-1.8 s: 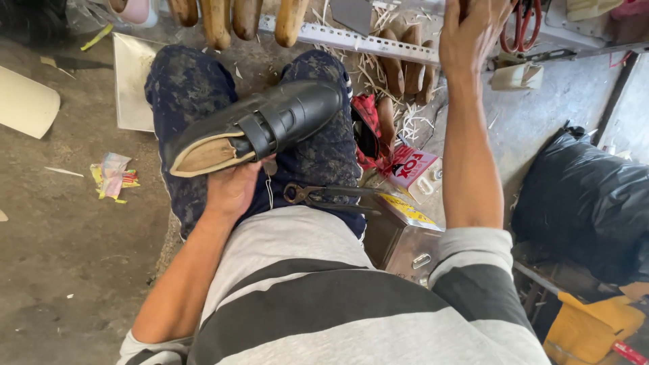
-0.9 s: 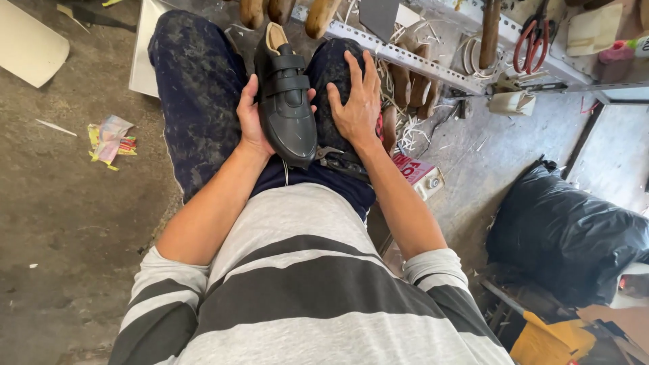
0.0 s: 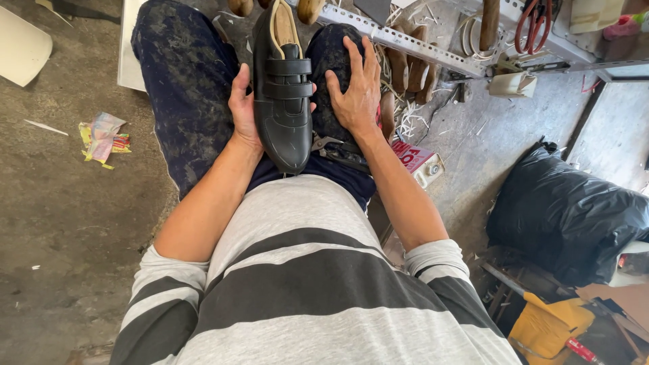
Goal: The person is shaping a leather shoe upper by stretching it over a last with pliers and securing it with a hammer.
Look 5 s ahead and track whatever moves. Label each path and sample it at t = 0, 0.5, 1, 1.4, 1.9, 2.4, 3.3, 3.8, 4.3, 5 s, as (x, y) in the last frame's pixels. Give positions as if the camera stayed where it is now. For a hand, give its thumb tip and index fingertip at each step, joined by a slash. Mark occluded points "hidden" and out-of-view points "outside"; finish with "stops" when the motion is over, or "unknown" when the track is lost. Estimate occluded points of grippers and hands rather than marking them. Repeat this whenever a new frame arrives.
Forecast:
black leather shoe on a last: (283, 89) (285, 93) (284, 90) (276, 82) (287, 103) (293, 84) (303, 47) (314, 62) (326, 60) (337, 61)
metal lasting pliers: (334, 150) (334, 150) (334, 150) (334, 150) (334, 150) (347, 165) (385, 132) (393, 130) (408, 119) (411, 124)
left hand: (244, 67)/(297, 64) (247, 70)/(304, 63) (247, 66)/(302, 61) (240, 62)/(294, 56) (251, 75)/(308, 87) (309, 62)/(289, 7) (311, 87)/(304, 30) (322, 92)/(333, 49) (324, 93)/(342, 47) (334, 94)/(353, 43)
right hand: (331, 71)/(347, 39) (331, 72)/(346, 40) (332, 71)/(347, 40) (332, 70)/(347, 38) (337, 84)/(344, 62) (358, 165)/(347, 159) (374, 168)/(340, 143) (402, 160)/(359, 145) (404, 150)/(391, 169) (403, 156)/(379, 171)

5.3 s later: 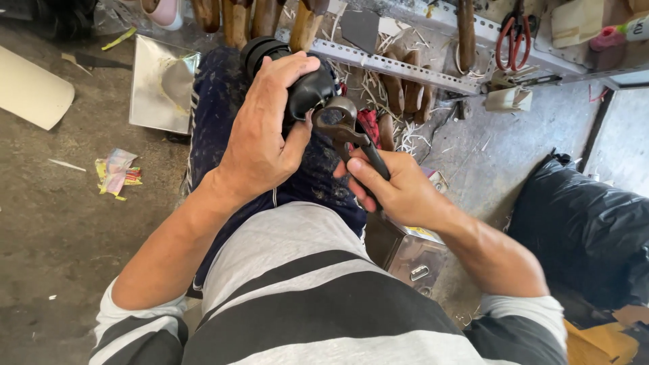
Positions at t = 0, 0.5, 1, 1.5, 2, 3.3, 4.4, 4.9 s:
black leather shoe on a last: (302, 86) (280, 81) (292, 92) (289, 89) (244, 83) (285, 107) (235, 54) (261, 64)
metal lasting pliers: (351, 139) (324, 144) (338, 159) (316, 144) (399, 117) (354, 195) (332, 175) (371, 156)
left hand: (300, 117)/(312, 66) (288, 103)/(289, 54) (295, 121)/(300, 76) (288, 123)/(296, 69) (246, 105)/(239, 53) (291, 137)/(297, 96) (144, 13)/outside (240, 71)/(227, 11)
right hand: (350, 162)/(338, 180) (333, 167)/(324, 169) (350, 180)/(331, 176) (332, 157)/(325, 157) (402, 130)/(388, 108) (343, 177)/(343, 183) (322, 184)/(315, 189) (337, 178)/(322, 171)

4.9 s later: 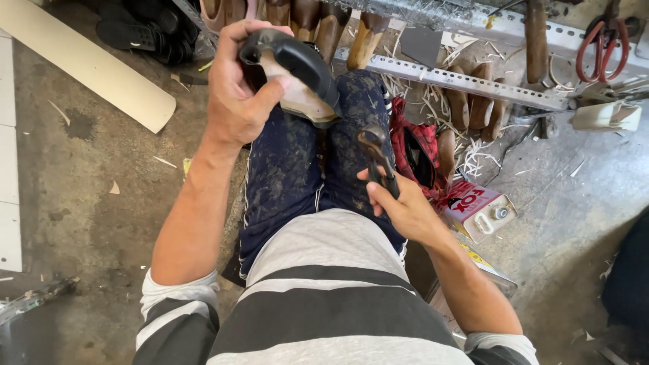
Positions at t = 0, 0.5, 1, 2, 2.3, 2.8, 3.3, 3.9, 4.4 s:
black leather shoe on a last: (296, 77) (314, 100) (313, 97) (330, 102) (334, 107) (322, 103) (326, 106) (299, 89) (308, 86)
metal lasting pliers: (378, 160) (330, 161) (343, 157) (344, 172) (355, 182) (342, 169) (347, 189) (321, 178) (314, 133)
left hand: (279, 84)/(268, 35) (324, 122)/(306, 84) (324, 122)/(305, 88) (334, 135)/(330, 118) (311, 146)/(335, 135) (311, 129)/(318, 95) (317, 161)/(327, 121) (270, 96)/(278, 70) (269, 97)/(278, 72)
right hand: (370, 186)/(357, 179) (340, 182)/(314, 167) (356, 176)/(336, 184) (347, 198)/(327, 184) (360, 211)/(351, 210) (342, 187)/(345, 173) (357, 203)/(354, 189) (329, 189)/(326, 181) (328, 153)/(312, 131)

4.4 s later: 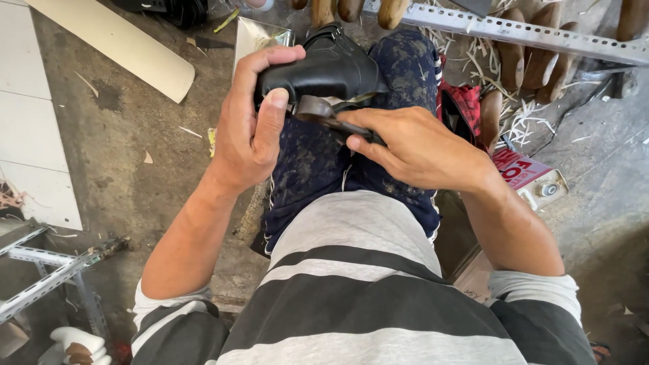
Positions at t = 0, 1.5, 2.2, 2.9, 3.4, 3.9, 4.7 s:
black leather shoe on a last: (324, 71) (344, 117) (314, 86) (298, 78) (349, 107) (352, 112) (338, 109)
metal lasting pliers: (335, 120) (371, 168) (337, 118) (392, 192) (398, 185) stops
wooden-handled cobbler's hammer: (633, 18) (633, 18) (633, 18) (633, 18) outside outside (287, 108)
left hand: (278, 90)/(289, 53) (334, 140)/(341, 107) (282, 96)/(294, 66) (292, 98)/(264, 53) (324, 92)/(310, 58) (332, 99)/(314, 57) (327, 93)/(297, 52)
right hand: (350, 143)/(333, 115) (388, 168)/(388, 169) (352, 131)/(348, 121) (410, 197)/(412, 165) outside (369, 55)/(377, 64) (360, 124)/(369, 125)

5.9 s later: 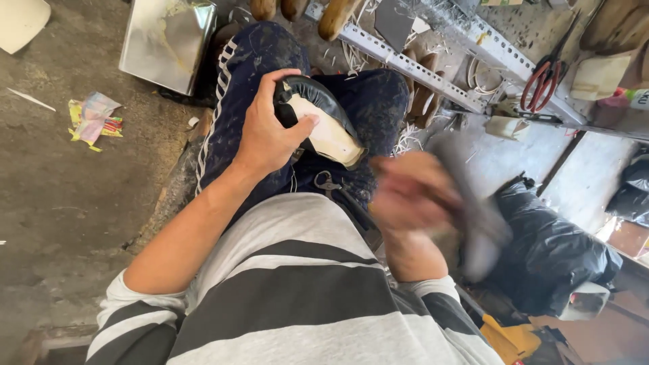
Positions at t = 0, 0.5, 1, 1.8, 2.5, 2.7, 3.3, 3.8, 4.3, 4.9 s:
black leather shoe on a last: (319, 120) (313, 121) (360, 137) (404, 139) (406, 117) (404, 112) (395, 96) (391, 103) (352, 128) (343, 123)
metal lasting pliers: (340, 196) (340, 196) (340, 196) (377, 201) (404, 166) (403, 164) (392, 146) (406, 158) (369, 173) (368, 171)
wooden-handled cobbler's hammer: (451, 203) (360, 121) (518, 54) (551, 103) stops
left hand: (314, 121)/(296, 75) (312, 121)/(294, 72) (362, 175)/(381, 147) (393, 161)/(423, 109) (376, 140)/(442, 102) (377, 137)/(441, 95) (384, 116)/(423, 70) (371, 124)/(409, 75) (349, 106)/(375, 99) (340, 86)/(368, 90)
right hand: (424, 203)/(435, 178) (337, 121)/(355, 116) (500, 60)/(509, 49) (384, 216)/(351, 195) (400, 194)/(399, 160) (400, 190)/(398, 158) (391, 163)/(393, 146) (401, 181)/(394, 165) (361, 180)/(364, 209) (359, 195)/(361, 209)

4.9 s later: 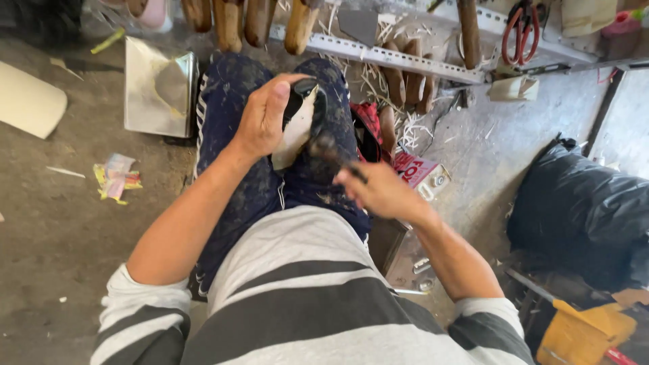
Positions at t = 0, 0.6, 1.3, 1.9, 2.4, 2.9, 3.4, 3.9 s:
black leather shoe on a last: (297, 122) (292, 116) (293, 110) (296, 117) (313, 111) (296, 106) (317, 103) (305, 88)
metal lasting pliers: (340, 162) (389, 187) (359, 191) (353, 189) (375, 193) (329, 174) (380, 183) (353, 154)
left hand: (281, 87)/(314, 84) (302, 136)/(289, 94) (292, 136)/(299, 91) (300, 143)/(308, 107) (317, 147)/(333, 118) (299, 132)/(301, 109) (330, 138)/(346, 132) (322, 117)/(338, 110)
right hand: (337, 188)/(345, 202) (389, 206)/(386, 199) (347, 191)/(333, 179) (358, 194)/(367, 208) (372, 208)/(376, 222) (336, 180)/(329, 187) (386, 204)/(380, 189) (366, 172)/(361, 166)

